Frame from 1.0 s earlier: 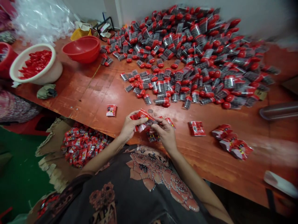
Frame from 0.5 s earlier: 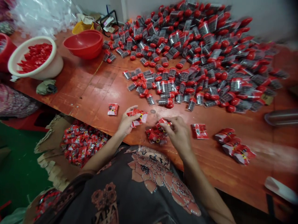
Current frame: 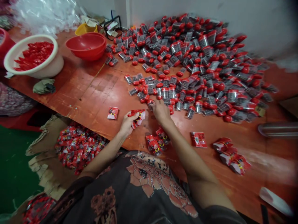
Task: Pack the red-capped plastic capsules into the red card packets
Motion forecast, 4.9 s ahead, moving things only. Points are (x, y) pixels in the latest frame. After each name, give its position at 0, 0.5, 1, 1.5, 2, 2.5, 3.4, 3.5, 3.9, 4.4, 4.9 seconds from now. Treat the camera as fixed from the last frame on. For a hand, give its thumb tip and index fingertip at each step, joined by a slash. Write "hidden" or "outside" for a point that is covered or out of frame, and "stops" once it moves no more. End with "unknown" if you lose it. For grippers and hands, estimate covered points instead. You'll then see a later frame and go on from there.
stack of red card packets: (138, 118) (135, 118) (139, 123) (139, 125) (139, 125) (140, 127) (138, 130) (139, 130) (142, 132) stops
red-capped capsule: (150, 103) (154, 114) (161, 123) (159, 130) (156, 133) (162, 129) (154, 133) (153, 132) (154, 130) (156, 129) (155, 133)
red card packet: hidden hidden hidden (143, 122) (144, 123) (144, 124) (145, 128) (145, 127) (147, 127) (150, 125) (149, 127)
left hand: (141, 113)/(137, 113) (139, 113)/(137, 114) (143, 115)/(143, 117) (144, 118)/(142, 119) (146, 119)/(143, 121) (147, 121)/(144, 123) (151, 134)/(148, 125) (151, 135)/(149, 122) (154, 134)/(149, 123) (152, 129)/(148, 123) (157, 135)/(152, 127)
right hand: (151, 105)/(152, 102) (153, 116)/(151, 111) (160, 127)/(161, 118) (156, 133)/(156, 122) (158, 133)/(155, 126) (163, 133)/(164, 123) (154, 137)/(155, 126) (154, 136)/(153, 125) (156, 135)/(155, 125) (158, 135)/(156, 125) (156, 138)/(154, 126)

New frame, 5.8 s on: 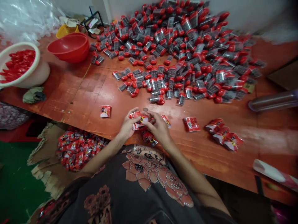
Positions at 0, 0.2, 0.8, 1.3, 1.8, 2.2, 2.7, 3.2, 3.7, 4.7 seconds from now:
stack of red card packets: (137, 123) (137, 123) (130, 117) (131, 119) (128, 121) (127, 121) (128, 122) (130, 125) stops
red-capped capsule: (156, 100) (156, 100) (153, 99) (148, 111) (141, 117) (141, 119) (142, 121) (138, 118) (138, 119) (139, 117)
left hand: (142, 116)/(138, 108) (142, 115)/(138, 109) (132, 108)/(131, 109) (131, 110)/(130, 110) (132, 110)/(131, 111) (134, 112)/(131, 111) (135, 114)/(133, 112) (139, 121)/(136, 117) (137, 120)/(134, 112) (142, 120)/(137, 116)
right hand: (146, 121)/(146, 113) (144, 116)/(142, 109) (154, 100)/(152, 99) (147, 115)/(146, 110) (142, 121)/(139, 110) (144, 122)/(140, 113) (144, 122)/(141, 114) (142, 123)/(143, 110) (143, 125)/(142, 114) (145, 121)/(143, 114)

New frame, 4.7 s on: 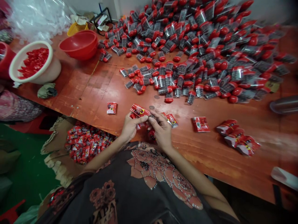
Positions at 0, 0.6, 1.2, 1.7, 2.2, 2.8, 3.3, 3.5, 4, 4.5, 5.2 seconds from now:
stack of red card packets: (137, 121) (137, 122) (138, 123) (140, 125) (141, 118) (142, 111) (138, 113) (138, 113) (136, 114) (135, 114) (135, 116)
red-capped capsule: (145, 114) (144, 115) (147, 117) (150, 117) (146, 111) hidden hidden hidden hidden hidden hidden
red card packet: (139, 111) (136, 112) (141, 114) (146, 116) (142, 110) hidden hidden hidden hidden hidden hidden
red-capped capsule: (169, 98) (169, 98) (169, 98) (169, 98) (169, 98) (167, 98) (153, 107) (155, 108) (154, 112) (150, 115) (148, 116)
left hand: (147, 117)/(143, 113) (143, 115)/(139, 112) (146, 117)/(143, 112) (146, 117)/(143, 113) (148, 110)/(145, 106) (145, 107)/(142, 105) (142, 103)/(141, 105) (142, 104)/(141, 106) (140, 104)/(138, 106) (140, 105)/(138, 107) (147, 117)/(142, 110)
right hand: (151, 118)/(149, 111) (149, 122)/(149, 111) (149, 122)/(148, 114) (152, 121)/(153, 120) (152, 116)/(152, 109) (167, 99)/(163, 97) (154, 110)/(153, 102) (156, 112)/(154, 102) (154, 114)/(152, 106) (151, 117)/(150, 110) (152, 120)/(150, 116)

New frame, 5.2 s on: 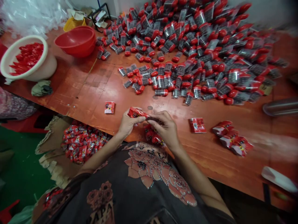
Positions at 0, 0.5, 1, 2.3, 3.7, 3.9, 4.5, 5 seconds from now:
stack of red card packets: (133, 116) (134, 118) (136, 124) (130, 141) (122, 128) (129, 118) (128, 105) (132, 109)
pile of filled red packets: (155, 134) (155, 134) (155, 134) (144, 133) hidden hidden hidden hidden
red-capped capsule: hidden hidden hidden hidden hidden hidden (135, 87) (154, 101)
left hand: (146, 117)/(140, 111) (147, 120)/(143, 113) (144, 119)/(141, 117) (137, 139)/(137, 130) (122, 118)/(122, 116) (131, 110)/(130, 108) (130, 102)/(127, 102) (135, 102)/(134, 104)
right hand: (150, 120)/(148, 116) (150, 120)/(149, 115) (147, 123)/(146, 111) (146, 143)/(141, 129) (125, 121)/(126, 117) (136, 110)/(136, 109) (134, 90)/(137, 85) (152, 106)/(155, 95)

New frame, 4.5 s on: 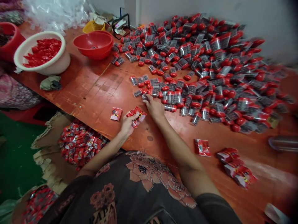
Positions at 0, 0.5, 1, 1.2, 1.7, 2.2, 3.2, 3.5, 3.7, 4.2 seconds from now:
stack of red card packets: (137, 116) (140, 120) (144, 125) (145, 125) (145, 128) (147, 132) (147, 132) (146, 134) (146, 133) (150, 138)
red-capped capsule: (146, 98) (163, 116) (161, 130) (162, 130) (159, 129) (158, 131) (157, 130) (155, 131) (155, 131) (157, 130)
red card packet: hidden hidden hidden (148, 121) (152, 123) (151, 125) (152, 125) (150, 126) (150, 126) (154, 125)
left hand: (140, 113)/(136, 112) (144, 114)/(143, 116) (149, 116)/(148, 118) (149, 117)/(148, 119) (154, 124)/(150, 120) (158, 131)/(152, 126) (154, 128)/(148, 123) (158, 132)/(153, 128) (157, 131)/(152, 127) (161, 134)/(153, 127)
right hand: (144, 101)/(147, 96) (161, 121)/(164, 110) (161, 135)/(161, 124) (161, 133)/(161, 122) (161, 134)/(160, 126) (159, 137)/(160, 129) (161, 137)/(161, 127) (159, 137)/(159, 132) (159, 138)/(158, 133) (161, 138)/(162, 128)

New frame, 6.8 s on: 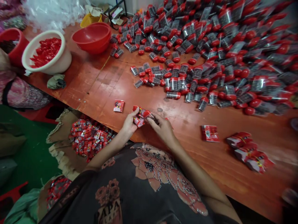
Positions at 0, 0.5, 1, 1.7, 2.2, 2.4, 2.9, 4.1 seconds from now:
stack of red card packets: (138, 118) (140, 122) (139, 121) (143, 122) (145, 122) (147, 121) (148, 123) (153, 123)
red-capped capsule: (149, 116) (149, 117) (147, 117) (153, 117) (154, 116) (158, 115) stops
red card packet: (142, 113) (142, 113) (140, 112) (147, 111) (148, 110) (154, 110) (153, 112) (152, 113)
left hand: (140, 108)/(139, 109) (149, 115)/(145, 115) (148, 115)/(142, 111) (154, 117)/(148, 112) (159, 119)/(150, 114) (160, 122)/(153, 114) (160, 119)/(153, 115) (159, 115)/(156, 107)
right hand: (149, 119)/(146, 113) (151, 121)/(150, 113) (152, 122)/(150, 114) (158, 125)/(155, 114) (157, 125)/(158, 118) (159, 124)/(159, 119) (159, 124)/(161, 116) (160, 118)/(158, 111)

